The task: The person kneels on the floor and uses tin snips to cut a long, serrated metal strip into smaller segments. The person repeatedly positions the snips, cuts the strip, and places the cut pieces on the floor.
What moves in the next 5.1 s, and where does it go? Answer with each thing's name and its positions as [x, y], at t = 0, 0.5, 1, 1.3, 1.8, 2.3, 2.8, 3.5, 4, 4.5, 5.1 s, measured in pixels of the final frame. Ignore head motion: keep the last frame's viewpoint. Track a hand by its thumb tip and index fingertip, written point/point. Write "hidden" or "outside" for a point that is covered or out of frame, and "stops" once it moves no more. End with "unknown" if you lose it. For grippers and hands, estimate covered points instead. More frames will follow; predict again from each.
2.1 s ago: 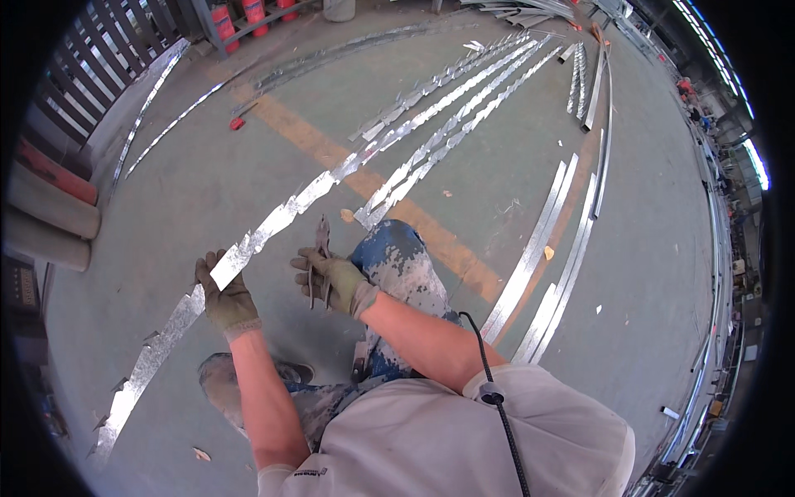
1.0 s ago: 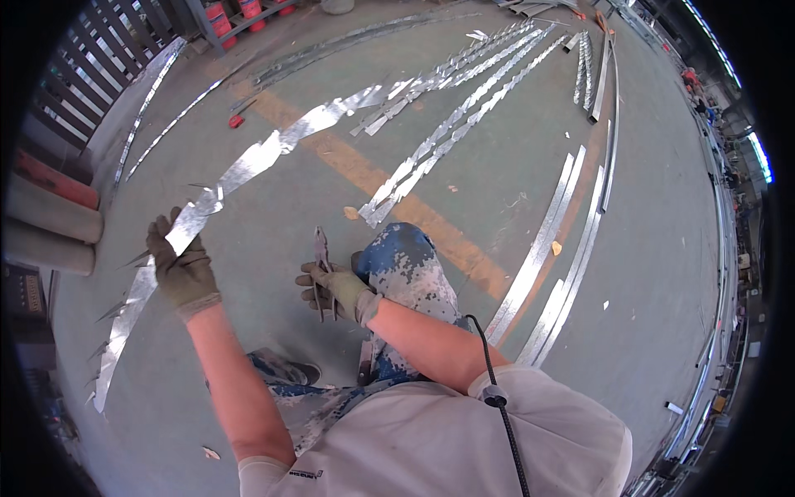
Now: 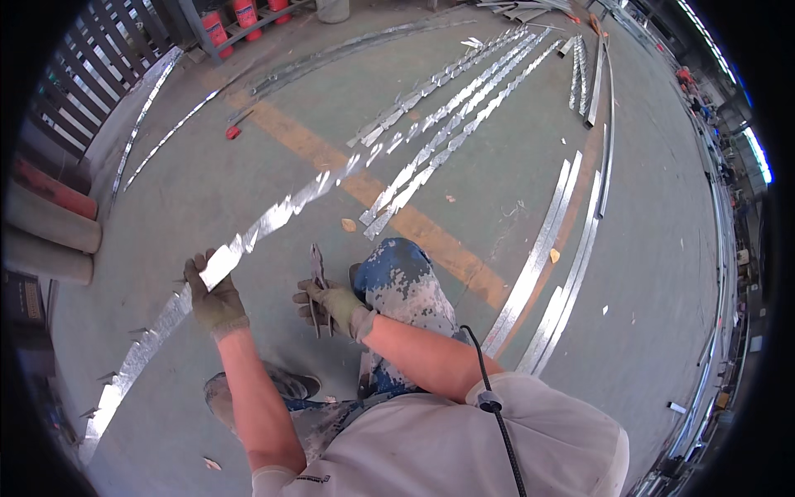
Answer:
long serrated metal strip: [286, 211] [293, 212] [299, 198] [314, 204] [307, 228] [294, 241] [287, 254] [286, 264] [288, 264] [287, 266] [287, 258]
metal tin snips: [319, 281] [320, 281] [321, 279] [335, 270] [329, 271] [321, 286] [315, 302] [317, 291] [314, 295] [309, 298] [318, 296]
left hand: [185, 268]/[190, 255] [196, 280]/[198, 268] [226, 242]/[230, 230] [269, 224]/[271, 215] [273, 253]/[275, 241] [272, 260]/[277, 248] [256, 271]/[271, 256] [252, 273]/[274, 259] [253, 279]/[275, 265] [254, 283]/[275, 269] [255, 275]/[272, 262]
right hand: [306, 283]/[300, 287] [306, 281]/[301, 286] [310, 280]/[302, 283] [322, 267]/[314, 272] [317, 273]/[317, 276] [314, 296]/[314, 300] [316, 315]/[316, 314] [316, 304]/[320, 305] [312, 310]/[326, 316] [313, 312]/[320, 326] [315, 306]/[316, 315]

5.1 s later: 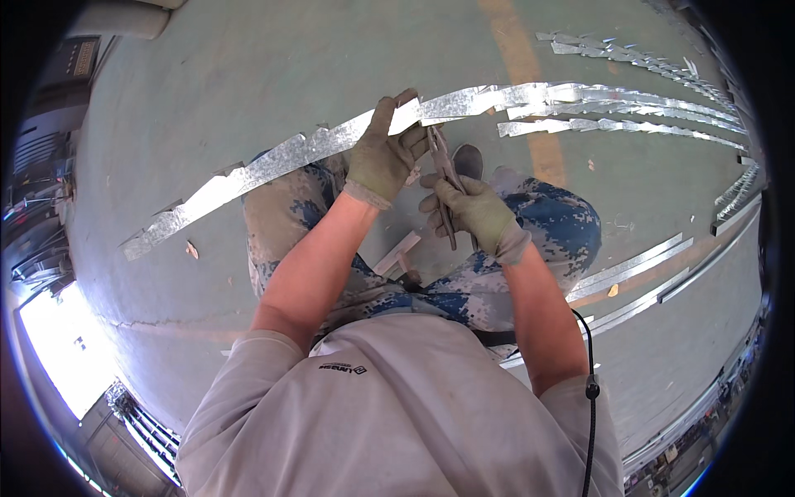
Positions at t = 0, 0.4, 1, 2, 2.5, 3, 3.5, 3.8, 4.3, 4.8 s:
long serrated metal strip: [441, 107] [443, 107] [440, 107] [432, 104] [451, 84] [459, 76] [416, 96] [409, 96] stops
metal tin snips: [446, 171] [449, 165] [453, 159] [453, 146] [474, 128] [486, 118] [442, 170] [422, 163] [415, 159] [413, 161]
left hand: [388, 100]/[416, 97] [389, 99]/[418, 96] [395, 98]/[421, 96] [349, 111]/[355, 98] [317, 90]/[343, 69] [346, 65]/[385, 63] [347, 81]/[390, 79] [347, 83]/[390, 80] [350, 84]/[392, 83] [346, 88]/[389, 87]
right hand: [437, 181]/[425, 187] [436, 173]/[435, 185] [439, 175]/[445, 176] [458, 173]/[462, 150] [475, 157]/[484, 146] [487, 150]/[493, 139] [434, 179]/[430, 178] [413, 176]/[411, 170] [404, 170]/[402, 170] [403, 173]/[406, 189]

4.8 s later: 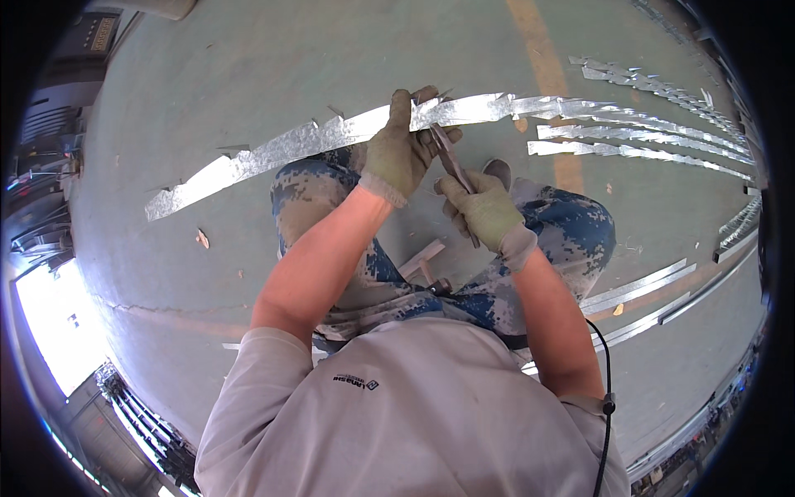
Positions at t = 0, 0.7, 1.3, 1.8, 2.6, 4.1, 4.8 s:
long serrated metal strip: [453, 111] [460, 107] [466, 107] [461, 107] [474, 102] [513, 72] [551, 95]
metal tin snips: [452, 169] [445, 165] [461, 167] [458, 163] [482, 137] [506, 163] [527, 115]
left hand: [396, 91]/[435, 95] [391, 91]/[430, 95] [400, 89]/[435, 93] [404, 91]/[432, 93] [428, 86]/[445, 85] [401, 52]/[431, 52] [466, 69]/[477, 67]
right hand: [443, 179]/[443, 195] [444, 177]/[422, 188] [450, 175]/[440, 177] [446, 182]/[442, 182] [479, 164]/[470, 121] [490, 167]/[484, 160] [511, 109]/[501, 104]

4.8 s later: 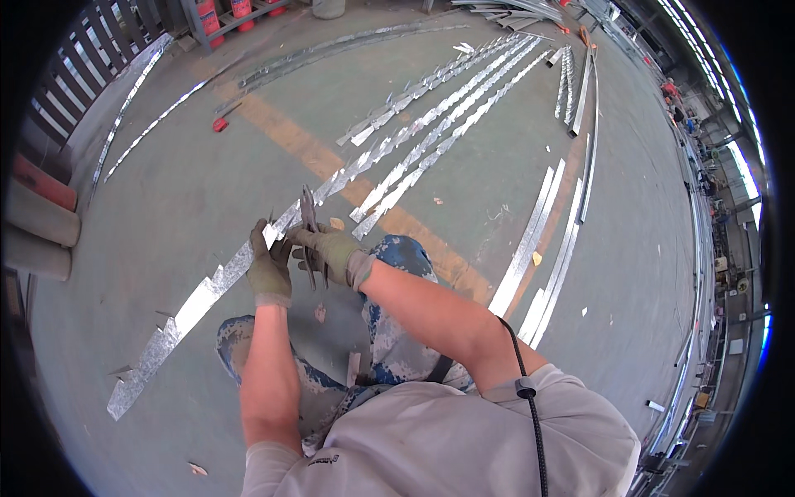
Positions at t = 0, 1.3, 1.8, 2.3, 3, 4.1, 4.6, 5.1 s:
long serrated metal strip: [317, 198] [317, 193] [319, 192] [311, 202] [283, 227] [262, 251] [265, 251] [270, 247]
metal tin snips: [311, 226] [304, 222] [304, 222] [316, 232] [310, 285] [276, 302] [276, 306] [265, 307]
left hand: [256, 230]/[265, 221] [195, 287]/[199, 265] [185, 288]/[200, 265] [188, 285]/[204, 266] [193, 284]/[212, 261] [199, 285]/[220, 265] [203, 287]/[222, 268] [201, 291]/[220, 272]
right hand: [296, 233]/[292, 234] [291, 220]/[287, 223] [292, 219]/[288, 223] [303, 235]/[301, 236] [307, 308]/[311, 316] [276, 314]/[284, 321] [277, 315]/[285, 333] [275, 312]/[272, 339]

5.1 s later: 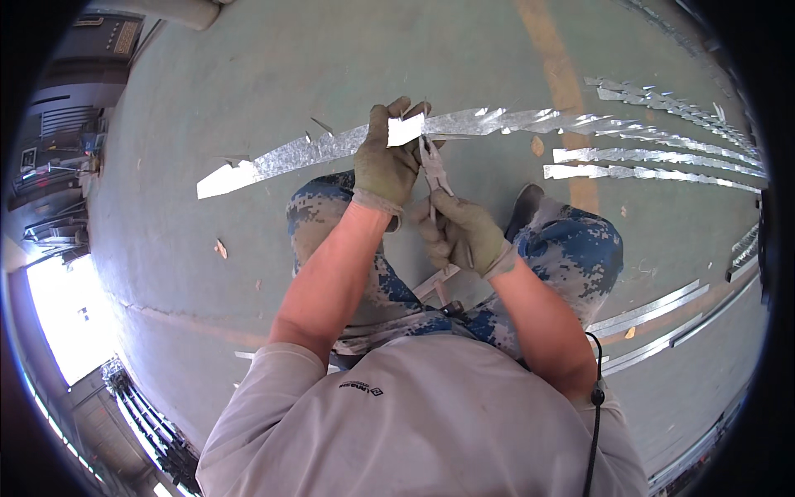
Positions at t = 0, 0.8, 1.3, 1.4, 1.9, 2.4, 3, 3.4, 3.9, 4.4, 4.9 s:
long serrated metal strip: [484, 122] [481, 121] [475, 120] [475, 119] [473, 120] [487, 118] [487, 117] [500, 121] [532, 108] [537, 116] [538, 126]
metal tin snips: [437, 178] [449, 177] [450, 177] [451, 177] [449, 174] [477, 157] [485, 156] [477, 158] [486, 151] [485, 151] [479, 156]
left hand: [372, 108]/[406, 103] [380, 103]/[411, 100] [384, 101]/[417, 97] [385, 100]/[418, 96] [389, 99]/[419, 95] [409, 96]/[428, 91] [431, 98]/[440, 88] [382, 97]/[397, 84] [386, 95]/[408, 85] [388, 99]/[405, 92] [386, 105]/[403, 99]
right hand: [443, 191]/[417, 216] [439, 191]/[434, 202] [437, 196]/[432, 197] [436, 195]/[431, 197] [435, 199]/[436, 200] [471, 182]/[480, 175] [482, 182]/[494, 172] [478, 185]/[489, 177] [490, 184]/[498, 176] [497, 181]/[501, 171] [484, 181]/[486, 173]

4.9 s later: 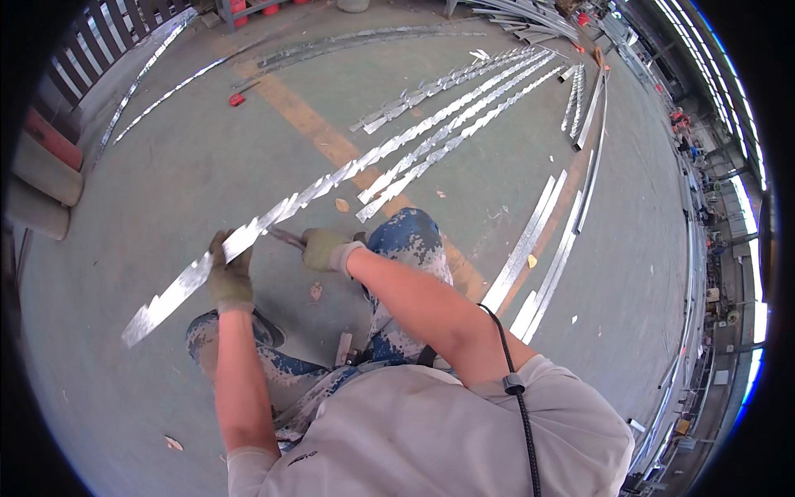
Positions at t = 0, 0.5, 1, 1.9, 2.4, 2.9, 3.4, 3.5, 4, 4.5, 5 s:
long serrated metal strip: [317, 189] [337, 161] [308, 185] [291, 198] [293, 196] stops
metal tin snips: [293, 240] [324, 210] [329, 213] [292, 256] [289, 257] [281, 256] [287, 264] [286, 262] [286, 260] [286, 257] [288, 247]
left hand: [212, 244]/[221, 233] [256, 204]/[264, 195] [224, 232]/[243, 222] [220, 232]/[243, 221] [218, 234]/[243, 224] [216, 243]/[241, 230] [214, 237]/[237, 226] [214, 236]/[238, 226] [214, 237]/[237, 227] [214, 237]/[235, 226] [219, 233]/[238, 224]
right hand: [307, 254]/[307, 249] [336, 227]/[338, 220] [336, 229]/[342, 221] [289, 263]/[289, 266] [288, 264]/[294, 280] [289, 260]/[285, 286] [285, 274]/[283, 285] [284, 273]/[283, 282] [282, 268]/[281, 279] [281, 268]/[283, 278] [291, 267]/[296, 267]

